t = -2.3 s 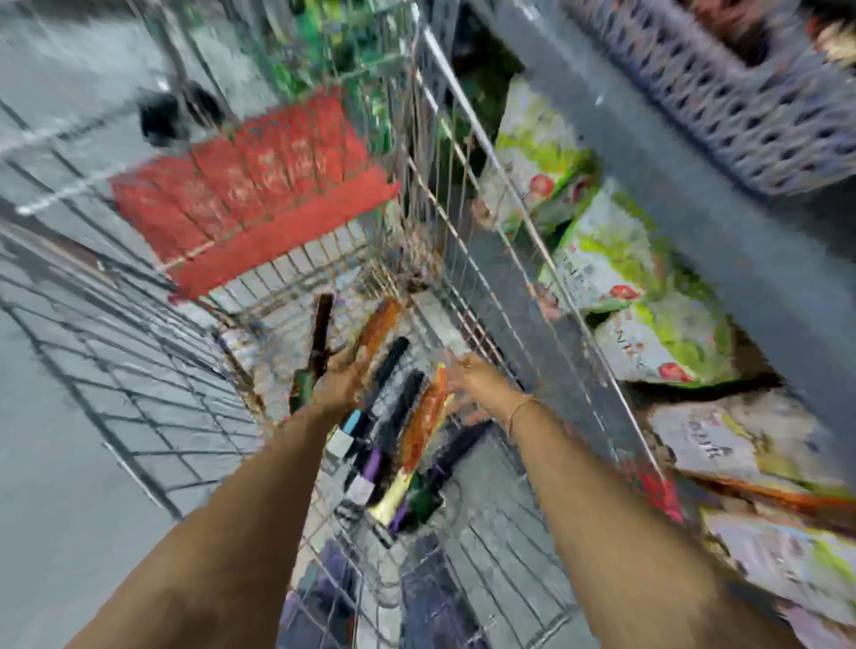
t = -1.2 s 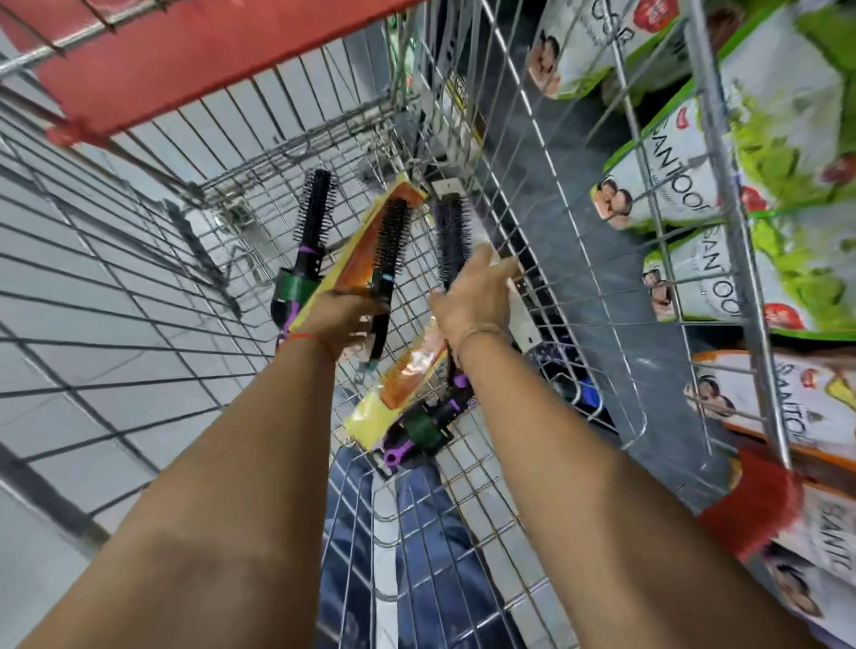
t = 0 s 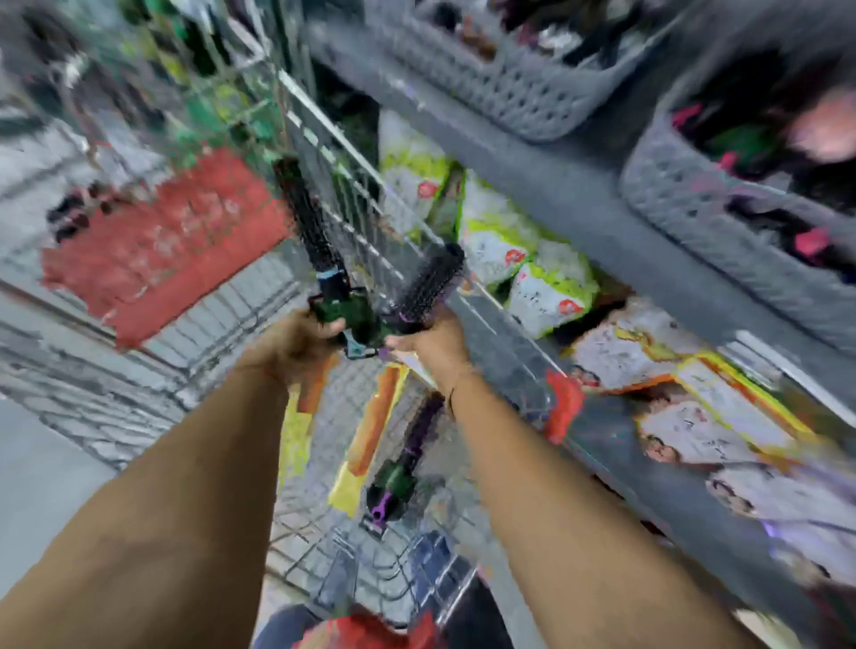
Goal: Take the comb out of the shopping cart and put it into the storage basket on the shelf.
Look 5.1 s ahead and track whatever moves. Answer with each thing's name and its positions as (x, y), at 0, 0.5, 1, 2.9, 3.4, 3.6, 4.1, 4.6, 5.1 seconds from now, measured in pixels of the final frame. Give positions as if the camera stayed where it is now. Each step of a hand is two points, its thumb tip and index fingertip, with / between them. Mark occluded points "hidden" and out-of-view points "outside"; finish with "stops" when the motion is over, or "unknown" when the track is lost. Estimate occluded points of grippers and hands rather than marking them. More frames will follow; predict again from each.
round hairbrush with blue handle: (325, 265) outside outside hidden hidden hidden (759, 106) stops
round hairbrush with purple handle: (417, 297) outside outside hidden hidden hidden outside stops
orange comb in yellow packet: (305, 401) hidden hidden (314, 366) (307, 378) (312, 357) (419, 104) outside outside
orange comb in yellow packet: (370, 435) hidden hidden (379, 420) (383, 375) (365, 360) (549, 195) outside outside
left hand: (358, 331)/(366, 304) outside outside (306, 384)/(297, 393) (319, 390)/(316, 386) (323, 380)/(325, 373) (424, 254)/(434, 242) outside outside
right hand: (382, 351)/(396, 319) outside outside (363, 404)/(379, 375) (368, 382)/(382, 372) (364, 379)/(368, 365) (496, 263)/(514, 248) outside outside

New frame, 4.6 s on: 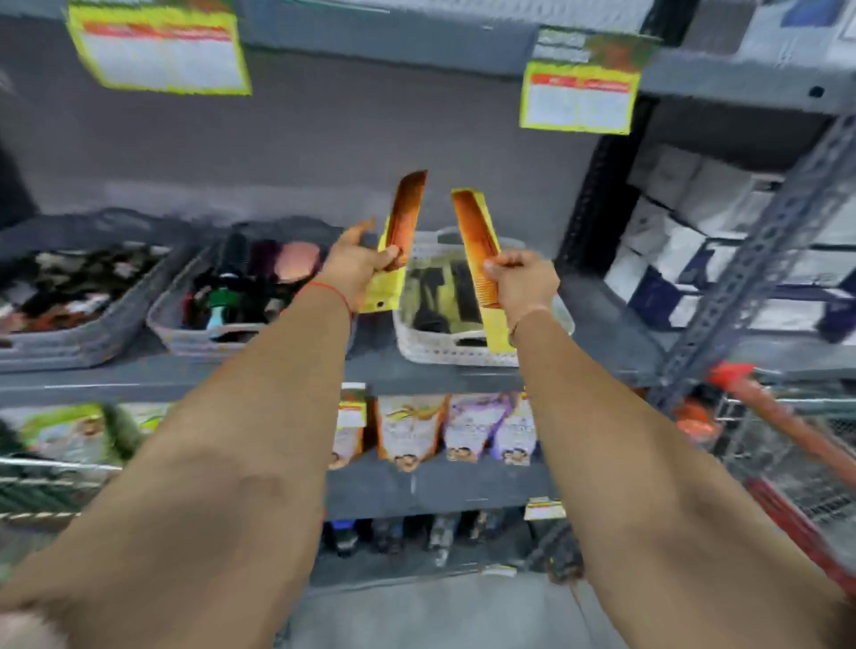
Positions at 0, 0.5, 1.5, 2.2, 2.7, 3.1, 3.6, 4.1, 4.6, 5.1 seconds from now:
orange comb in yellow packet: (396, 241) (436, 301) hidden hidden hidden (432, 287) stops
orange comb in yellow packet: (483, 268) (516, 300) hidden hidden hidden hidden (513, 301) stops
orange comb in yellow packet: outside outside outside outside outside (12, 459) (319, 262) (450, 302) stops
orange comb in yellow packet: (143, 574) (143, 574) (143, 574) (124, 579) (67, 553) (72, 379) (416, 237) (499, 291) (495, 299) (495, 299)
left hand: (392, 256)/(383, 223) (444, 302)/(433, 295) outside outside (28, 645)/(14, 636) (21, 504)/(4, 497) (324, 274)/(296, 244) (451, 305)/(437, 296) (258, 257)/(253, 283) outside
right hand: (484, 272)/(488, 266) (522, 307)/(516, 303) (44, 558)/(58, 525) (163, 575)/(149, 568) (99, 582)/(97, 574) (106, 464)/(116, 432) (422, 277)/(432, 254) (510, 304)/(511, 297) (333, 230)/(343, 241) outside/(18, 517)

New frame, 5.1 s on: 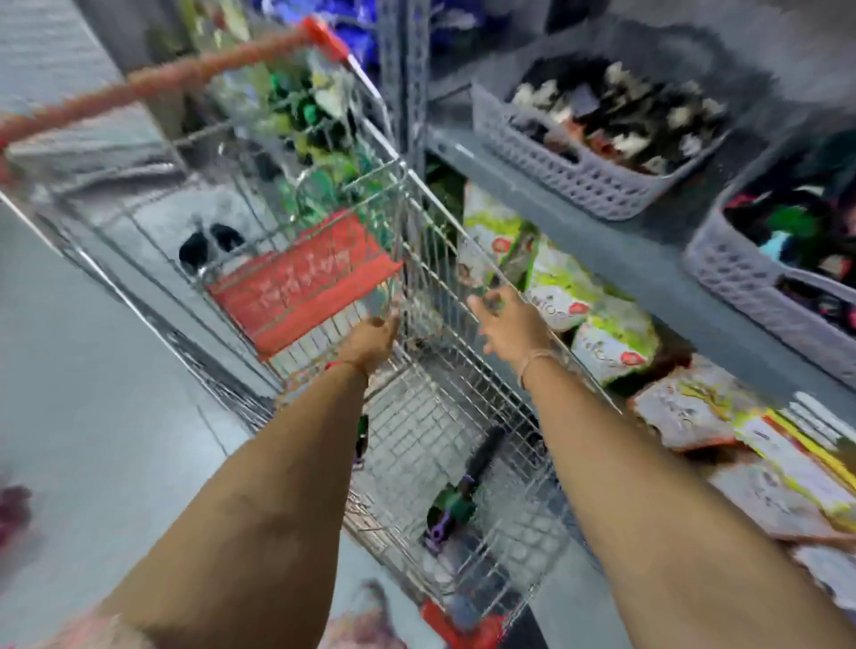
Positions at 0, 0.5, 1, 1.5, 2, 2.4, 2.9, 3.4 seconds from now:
round hairbrush with purple handle: (360, 439) (354, 403) (358, 401) (398, 384) (411, 393) (463, 279) outside outside
round hairbrush with purple handle: (461, 491) (465, 488) (400, 407) (423, 387) (443, 396) (529, 329) outside outside
left hand: (395, 313)/(391, 338) (371, 417)/(347, 424) (381, 414)/(352, 413) (407, 409)/(396, 393) (411, 414)/(410, 403) (468, 323)/(474, 307) outside (853, 222)/(825, 243)
right hand: (459, 296)/(474, 304) (473, 440)/(488, 415) (432, 412)/(440, 399) (426, 410)/(432, 395) (436, 423)/(444, 412) (486, 358)/(509, 348) outside outside

